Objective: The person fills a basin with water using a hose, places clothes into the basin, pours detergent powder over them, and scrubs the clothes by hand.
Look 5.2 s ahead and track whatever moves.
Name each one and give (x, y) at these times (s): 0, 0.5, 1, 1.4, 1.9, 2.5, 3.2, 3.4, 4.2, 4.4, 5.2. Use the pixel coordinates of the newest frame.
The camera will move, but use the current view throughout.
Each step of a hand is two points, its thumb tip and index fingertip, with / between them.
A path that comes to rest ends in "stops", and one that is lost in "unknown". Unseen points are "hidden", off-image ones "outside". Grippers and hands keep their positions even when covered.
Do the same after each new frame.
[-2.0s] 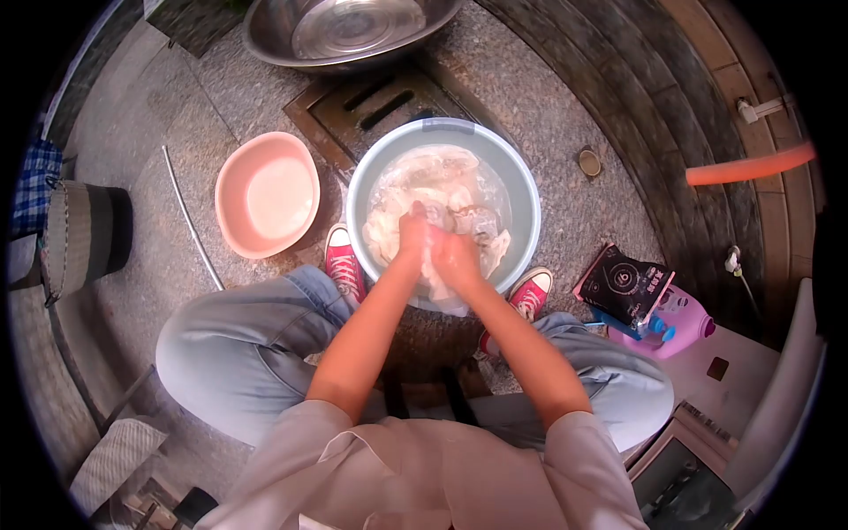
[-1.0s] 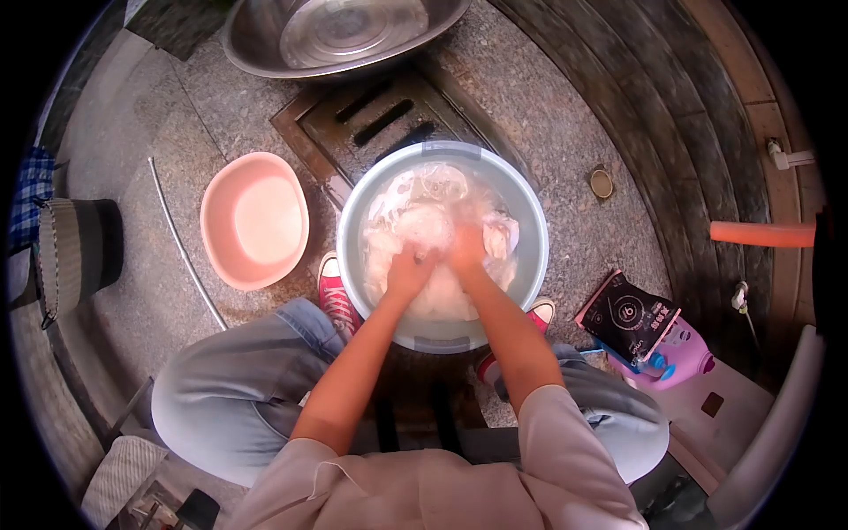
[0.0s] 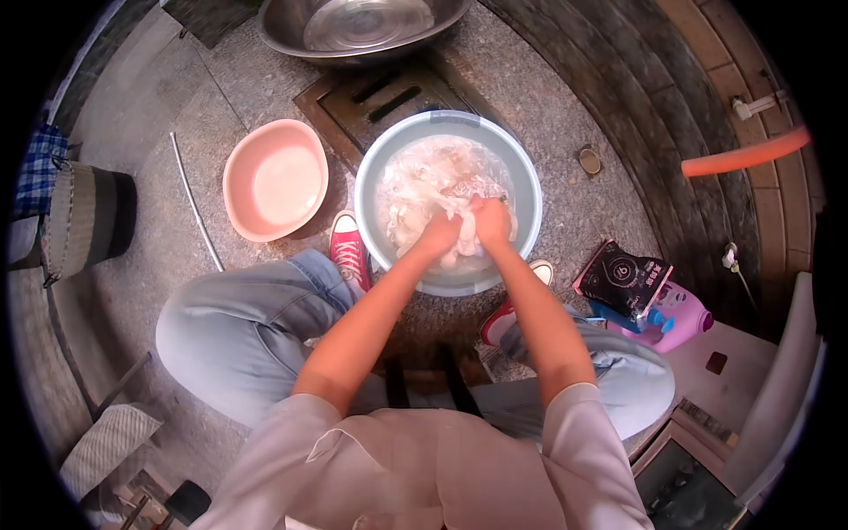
cream garment with floral embroidery and lilac trim: (445, 201) (449, 193) (443, 202) (446, 202) (445, 211) (446, 198) (445, 211) (449, 195) (442, 196) (450, 199) (474, 222)
left hand: (450, 211)/(449, 219) (441, 225)/(429, 198) (417, 179)/(423, 184) (432, 197)/(442, 204) (412, 168)/(406, 163) (420, 236)/(431, 201) (429, 206)/(423, 194) (416, 177)/(413, 157) (420, 234)/(426, 199) (433, 202)/(430, 196) (460, 202)/(466, 201)
right hand: (475, 194)/(478, 211) (453, 204)/(469, 172) (444, 187)/(453, 189) (444, 189)/(454, 201) (462, 197)/(473, 209) (454, 255)/(460, 215) (471, 225)/(470, 205) (483, 199)/(479, 176) (468, 219)/(463, 211) (487, 195)/(483, 192) (543, 146)/(527, 152)

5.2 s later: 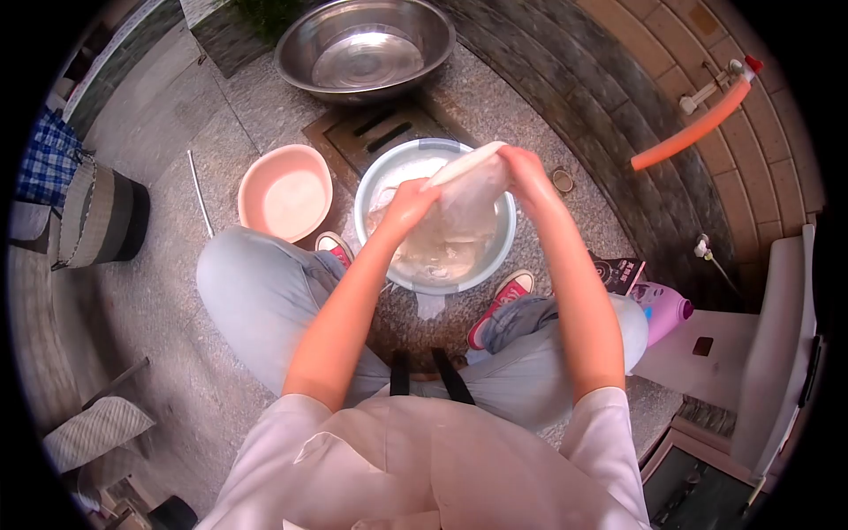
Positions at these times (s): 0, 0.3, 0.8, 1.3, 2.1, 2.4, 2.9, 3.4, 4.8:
cream garment with floral embroidery and lilac trim: (450, 212) (431, 216) (429, 218) (428, 224) (428, 216) (427, 214) (427, 213) (438, 226) (437, 215)
left hand: (440, 198)/(445, 199) (418, 222)/(437, 225) (428, 235)/(438, 239) (450, 237)/(456, 245) (420, 216)/(440, 219) (426, 231)/(436, 230) (433, 223)/(441, 227) (383, 194)/(382, 188) (451, 165)/(451, 175)
right hand: (499, 148)/(488, 155) (443, 219)/(437, 233) (432, 228)/(434, 242) (470, 213)/(469, 226) (415, 230)/(425, 242) (419, 229)/(425, 245) (434, 215)/(440, 232) (496, 211)/(490, 205) (449, 196)/(452, 173)

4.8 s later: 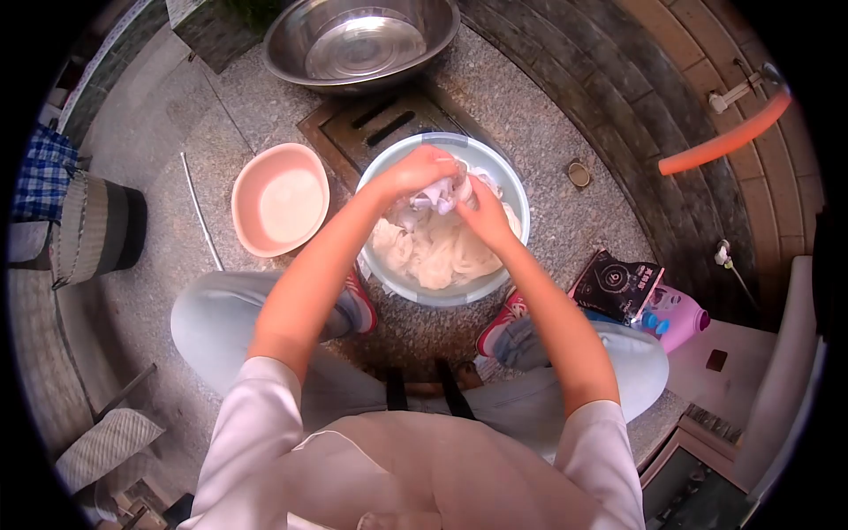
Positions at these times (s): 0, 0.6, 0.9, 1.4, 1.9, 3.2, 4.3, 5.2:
cream garment with floral embroidery and lilac trim: (443, 228) (452, 191) (432, 207) (421, 208) (449, 200) (438, 223) (436, 229) (445, 234)
left hand: (458, 172)/(458, 183) (441, 141)/(448, 123) (382, 95)/(399, 97) (399, 121)/(418, 112) (364, 134)/(372, 102) (433, 219)/(447, 224) (448, 224)/(466, 232) (452, 220)/(456, 200)
right hand: (455, 204)/(459, 177) (514, 85)/(501, 65) (495, 156)/(480, 131) (429, 207)/(443, 164) (554, 138)/(543, 135) (425, 229)/(427, 238) (445, 221)/(449, 231) (525, 207)/(520, 204)

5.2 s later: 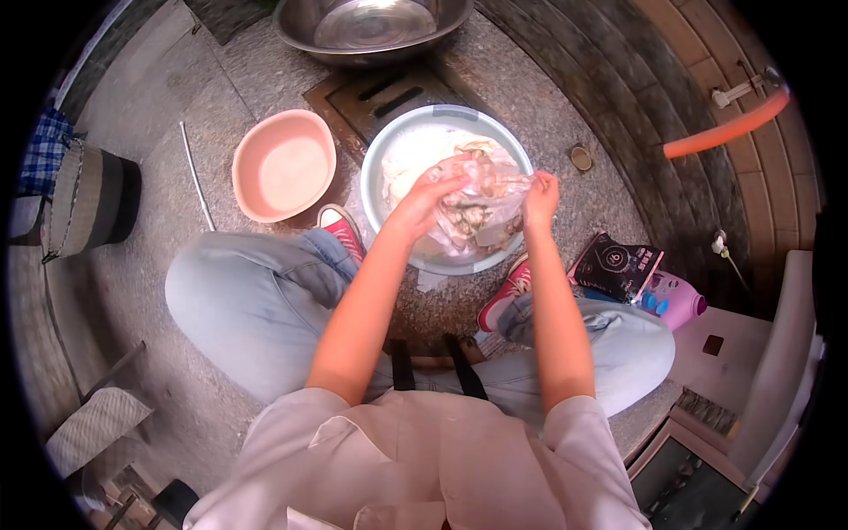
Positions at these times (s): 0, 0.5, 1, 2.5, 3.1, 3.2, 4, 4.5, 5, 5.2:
cream garment with floral embroidery and lilac trim: (457, 199) (456, 199) (445, 187) (451, 202) (459, 197) (460, 198) (450, 181) (440, 185) stops
left hand: (470, 180)/(474, 162) (450, 174)/(462, 158) (447, 181)/(463, 185) (456, 181)/(458, 188) (463, 199)/(465, 194) (458, 183)/(461, 177) (444, 174)/(467, 183) (461, 187)/(475, 195) (440, 179)/(462, 184) (461, 189)/(476, 203)
right hand: (535, 179)/(530, 176) (502, 158)/(495, 158) (441, 186)/(447, 201) (475, 189)/(480, 187) (501, 148)/(495, 155) (511, 148)/(508, 151) (432, 192)/(444, 207) (459, 166)/(461, 186) (439, 188)/(451, 202) (464, 176)/(461, 193)

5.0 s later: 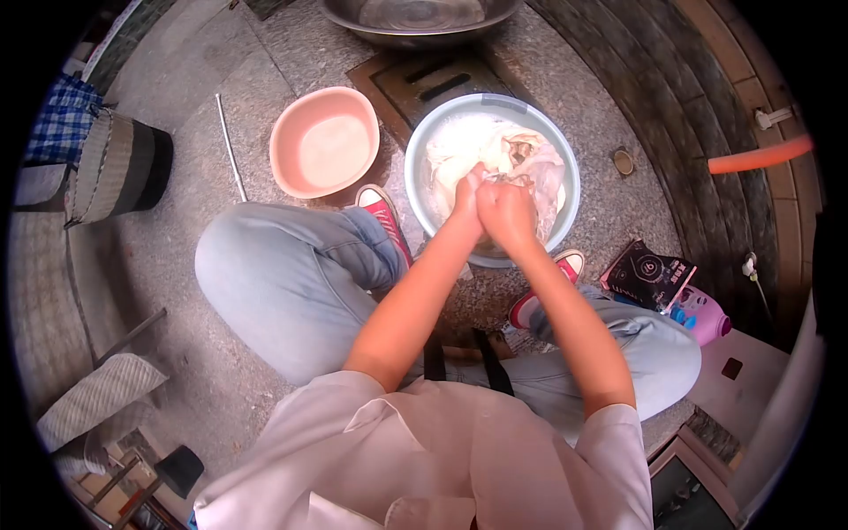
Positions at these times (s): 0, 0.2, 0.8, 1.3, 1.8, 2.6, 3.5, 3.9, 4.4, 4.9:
cream garment with floral embroidery and lilac trim: (496, 172) (490, 177) (497, 171) (493, 171) (500, 169) (496, 171) (501, 168) (500, 166) (501, 168) (525, 190)
left hand: (489, 169)/(511, 176) (510, 181)/(523, 196) (493, 174)/(509, 182) (501, 170)/(517, 179) (489, 165)/(509, 171) (500, 182)/(519, 188) (497, 180)/(510, 187) (497, 177)/(512, 185) (504, 173)/(515, 184) (500, 161)/(503, 145)
right hand: (490, 178)/(500, 193) (515, 168)/(510, 185) (489, 175)/(496, 193) (508, 170)/(509, 188) (491, 179)/(500, 194) (499, 174)/(505, 191) (496, 190)/(503, 203) (497, 193)/(504, 206) (514, 179)/(516, 196) (612, 140)/(594, 149)

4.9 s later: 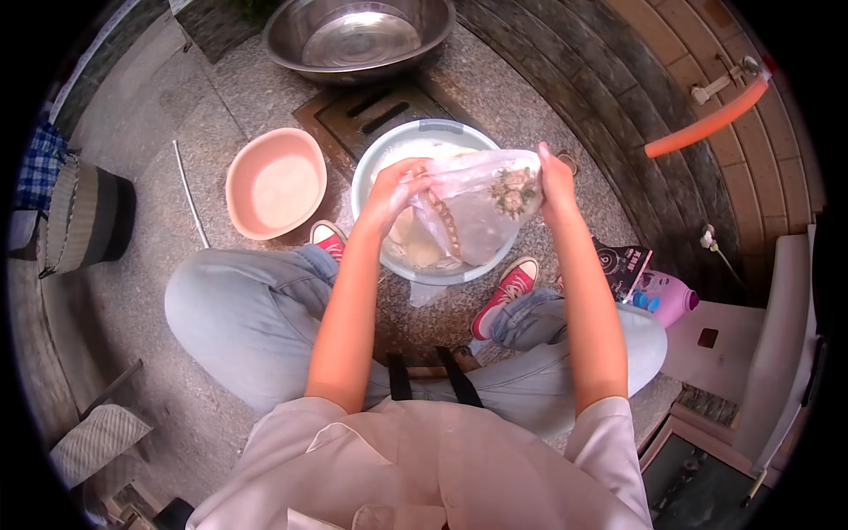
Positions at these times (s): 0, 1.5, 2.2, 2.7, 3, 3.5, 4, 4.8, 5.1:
cream garment with floral embroidery and lilac trim: (461, 207) (441, 204) (446, 208) (438, 205) (441, 204) (438, 209) (430, 195) (429, 203) (430, 202)
left hand: (433, 183)/(436, 167) (462, 182)/(474, 174) (466, 204)/(468, 202) (451, 185)/(462, 204) (452, 229)/(453, 225) (428, 184)/(435, 196) (424, 182)/(454, 184) (442, 200)/(456, 204) (436, 195)/(451, 203)
right hand: (540, 146)/(524, 157) (471, 170)/(470, 163) (503, 157)/(500, 151) (497, 189)/(490, 181) (533, 157)/(524, 149) (493, 230)/(486, 215) (408, 203)/(418, 200) (452, 177)/(451, 196) (433, 195)/(439, 206)

